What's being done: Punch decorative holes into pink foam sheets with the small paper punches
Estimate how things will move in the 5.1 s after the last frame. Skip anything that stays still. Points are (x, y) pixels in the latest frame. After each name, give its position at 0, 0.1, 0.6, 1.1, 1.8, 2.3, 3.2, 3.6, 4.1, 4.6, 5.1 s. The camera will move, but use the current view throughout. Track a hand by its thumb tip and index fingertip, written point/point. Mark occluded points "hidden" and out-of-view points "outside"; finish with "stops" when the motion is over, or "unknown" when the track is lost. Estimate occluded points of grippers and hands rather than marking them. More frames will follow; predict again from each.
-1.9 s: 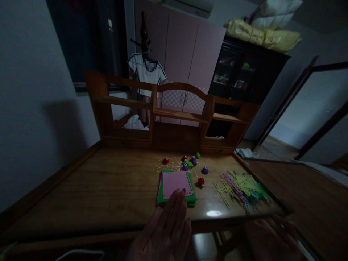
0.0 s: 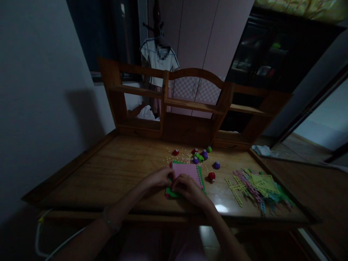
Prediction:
pink punched strip: hidden hidden hidden hidden hidden (194, 193) (194, 192) (193, 194) (202, 203) (206, 196) (244, 181)
left hand: (174, 187)/(175, 182) (174, 186)/(175, 182) (174, 187)/(174, 182) (177, 185)/(174, 181) (180, 187)/(174, 180) (184, 186)/(176, 180) unknown
right hand: (175, 190)/(174, 189) (175, 190)/(174, 190) (181, 195)/(180, 193) (181, 191)/(180, 190) (185, 191)/(184, 188) (193, 194)/(190, 189) (199, 194)/(195, 187) (198, 193)/(197, 191) (202, 191)/(199, 187) (212, 199)/(212, 198) (253, 186)/(251, 186)

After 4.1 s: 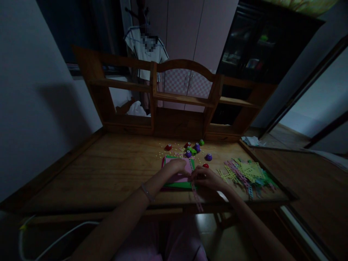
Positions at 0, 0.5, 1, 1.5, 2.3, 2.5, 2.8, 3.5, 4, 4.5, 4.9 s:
pink foam sheet: (184, 170) (184, 170) (180, 169) (180, 165) (177, 169) stops
pink punched strip: (195, 194) (199, 187) (234, 170) stops
left hand: (190, 178)/(183, 170) (193, 179)/(183, 169) (194, 184)/(187, 169) (177, 176)/(182, 176) (172, 182)/(173, 177) (174, 182)/(172, 181) (174, 179)/(173, 180) (175, 178)/(174, 180) (174, 179)/(172, 180) (168, 180)/(176, 173) (162, 186)/(177, 181)
right hand: (194, 183)/(192, 179) (204, 188)/(204, 188) (242, 173)/(240, 174) (241, 174)/(240, 167) (184, 181)/(183, 181) (184, 182)/(184, 181) (184, 179)/(185, 178) stops

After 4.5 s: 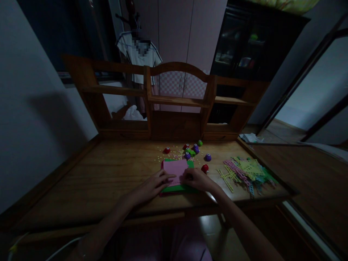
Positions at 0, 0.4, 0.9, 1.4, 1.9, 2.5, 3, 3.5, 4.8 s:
left hand: (168, 184)/(176, 177) (162, 191)/(177, 185) (158, 196)/(174, 187) (152, 202)/(170, 188) (153, 202)/(170, 188) (178, 196)/(185, 184) (163, 198)/(172, 188) (157, 201)/(166, 188) (158, 201)/(167, 190)
right hand: (183, 182)/(185, 180) (184, 182)/(184, 180) (183, 182)/(184, 179) (185, 180)/(180, 172) (189, 189)/(179, 181) (197, 189)/(189, 183) (197, 189)/(189, 183) (180, 194)/(173, 185) (197, 189)/(190, 186)

